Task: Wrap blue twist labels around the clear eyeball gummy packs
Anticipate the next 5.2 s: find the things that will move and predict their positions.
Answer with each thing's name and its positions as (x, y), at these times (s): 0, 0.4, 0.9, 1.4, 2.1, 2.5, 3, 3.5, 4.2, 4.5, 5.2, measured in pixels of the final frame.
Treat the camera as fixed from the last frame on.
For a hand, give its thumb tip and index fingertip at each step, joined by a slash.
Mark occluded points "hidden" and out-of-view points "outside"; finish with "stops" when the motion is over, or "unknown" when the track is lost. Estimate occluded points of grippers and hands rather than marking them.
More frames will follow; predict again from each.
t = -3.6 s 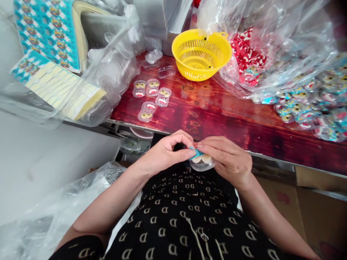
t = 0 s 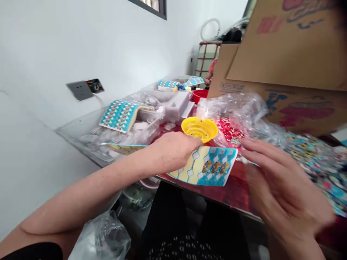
yellow label backing sheet: (192, 165) (195, 207) (188, 225) (186, 221) (189, 221) (186, 218) (187, 221) (184, 211) (190, 230) (193, 226) (190, 232)
blue twist label: hidden hidden hidden hidden (202, 213) (202, 212) (204, 217) (267, 223) (267, 215) stops
left hand: (193, 150)/(200, 153) (205, 183)/(205, 185) (201, 201)/(198, 211) (197, 195)/(194, 204) (196, 193)/(194, 198) (196, 191)/(194, 195) (199, 195)/(196, 197) (191, 187)/(187, 192) (206, 209)/(199, 213) (205, 203)/(201, 208) (200, 203)/(199, 213)
right hand: (247, 172)/(241, 158) (220, 191)/(213, 186) (208, 199)/(201, 202) (205, 197)/(199, 197) (203, 197)/(197, 193) (202, 199)/(198, 200) (204, 194)/(201, 197) (244, 218)/(242, 205) (269, 215)/(276, 197) (238, 213)/(232, 199) (209, 206)/(203, 204)

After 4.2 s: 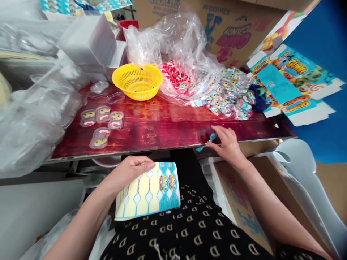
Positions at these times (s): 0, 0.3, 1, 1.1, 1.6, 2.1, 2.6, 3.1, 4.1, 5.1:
yellow label backing sheet: (147, 191) (137, 191) (130, 197) (129, 196) (128, 195) (128, 189) (127, 196) (124, 204) (42, 225) hidden
blue twist label: hidden hidden (170, 176) (170, 176) (170, 173) (197, 146) stops
blue twist label: hidden hidden hidden hidden hidden hidden hidden (166, 177) (172, 153) (172, 153)
left hand: (159, 165)/(156, 170) (156, 160)/(155, 167) (153, 162)/(155, 171) (154, 161)/(155, 170) (152, 158)/(152, 165) (146, 155)/(145, 161) (148, 159)/(148, 165) (157, 165)/(159, 171) (37, 152)/(70, 162) (23, 174)/(82, 177)
right hand: (209, 142)/(213, 127) (185, 154)/(180, 145) (163, 160)/(158, 162) (163, 161)/(156, 161) (163, 161)/(160, 164) (200, 141)/(202, 137) (190, 144)/(189, 130) (163, 161)/(158, 162) (181, 145)/(182, 142) (127, 190)/(131, 189)

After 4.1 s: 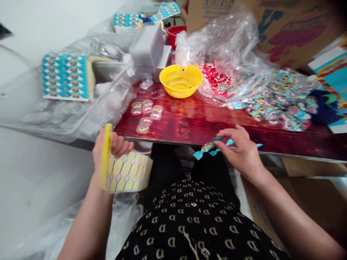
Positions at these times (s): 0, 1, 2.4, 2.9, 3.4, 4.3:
yellow label backing sheet: (125, 170) (69, 191) hidden outside outside hidden
clear eyeball gummy pack: (144, 126) (144, 126) (144, 126) (144, 126) (146, 125) (178, 143)
left hand: (110, 124)/(126, 137) (105, 137)/(134, 149) unknown
right hand: (219, 141)/(220, 138) (162, 170)/(164, 171) (158, 184)/(157, 180) (169, 177)/(163, 176) (174, 170)/(167, 171) (182, 135)/(180, 132)

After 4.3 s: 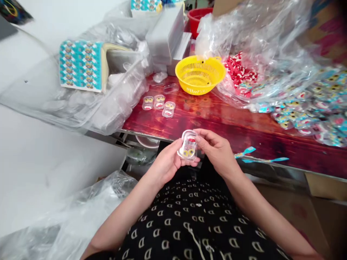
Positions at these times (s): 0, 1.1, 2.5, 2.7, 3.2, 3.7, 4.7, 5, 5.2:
blue twist label: (266, 160) (266, 160) (276, 176) (293, 170) (207, 150) (202, 147) (202, 146) (198, 142) (198, 142)
clear eyeball gummy pack: (189, 146) (197, 152) (205, 151) (211, 151) (207, 147) (205, 147) (201, 143) (198, 141) (198, 141)
left hand: (186, 140)/(193, 142) (199, 154)/(197, 154) (212, 152)/(204, 152) (213, 149)/(209, 152) (208, 152)/(209, 153) (205, 152)/(207, 151) (198, 142)/(201, 148) (195, 140)/(198, 145) (196, 140)/(198, 145)
right hand: (194, 138)/(191, 133) (199, 149)/(198, 139) (285, 179)/(282, 180) (294, 175)/(299, 174) (211, 150)/(213, 155) (207, 148)/(207, 152) (216, 153)/(220, 138) (211, 148)/(212, 144) (209, 147)/(209, 146)

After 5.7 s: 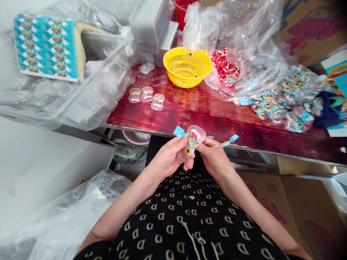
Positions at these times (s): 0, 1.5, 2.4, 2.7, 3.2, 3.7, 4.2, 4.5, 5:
blue twist label: (191, 140) (188, 144) (190, 166) (188, 159) (185, 165) (183, 172) (174, 183) (189, 163) (312, 66)
clear eyeball gummy pack: (193, 140) (193, 142) (196, 171) (198, 167) (193, 174) (190, 177) (177, 185) (195, 165) (311, 69)
left hand: (189, 137)/(192, 145) (183, 138)/(186, 137) (195, 162)/(196, 158) (192, 153)/(193, 144) (190, 159)/(195, 146) (193, 163)/(197, 156) (193, 162)/(191, 159) (194, 141)/(195, 140) (188, 130)/(189, 130)
right hand: (193, 143)/(193, 147) (194, 145)/(196, 147) (202, 165)/(193, 161) (201, 163)/(195, 161) (193, 170)/(187, 172) (196, 169)/(187, 173) (184, 177)/(176, 180) (201, 165)/(199, 165) (329, 48)/(298, 65)

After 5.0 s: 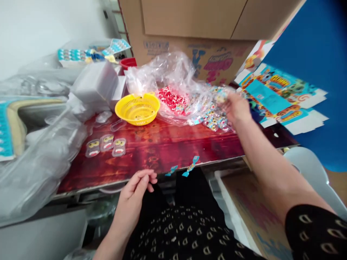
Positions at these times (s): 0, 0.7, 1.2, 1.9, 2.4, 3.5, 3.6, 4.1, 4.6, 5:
blue twist label: (191, 167) (191, 167) (191, 167) (191, 167) (191, 167) (192, 172) (192, 173) (160, 191) (151, 191) (152, 189)
clear eyeball gummy pack: (119, 147) (119, 147) (119, 153) (118, 162) (145, 181) (150, 184) (150, 183) (158, 186) (154, 188) (154, 187)
left hand: (148, 177)/(151, 175) (121, 162)/(122, 156) (120, 162)/(124, 160) (115, 164)/(123, 163) (146, 181)/(153, 182) (151, 182)/(153, 187) (151, 182)/(153, 187) (160, 187)/(161, 184) (158, 191)/(162, 186) (157, 189)/(162, 184)
right hand: (222, 86)/(215, 94) (165, 149)/(161, 147) (120, 145)/(123, 145) (117, 158)/(117, 148) (144, 175)/(141, 162) (190, 174)/(193, 177) (193, 176)/(197, 179) (167, 188)/(173, 193) (158, 186)/(165, 193) (158, 185)/(165, 192)

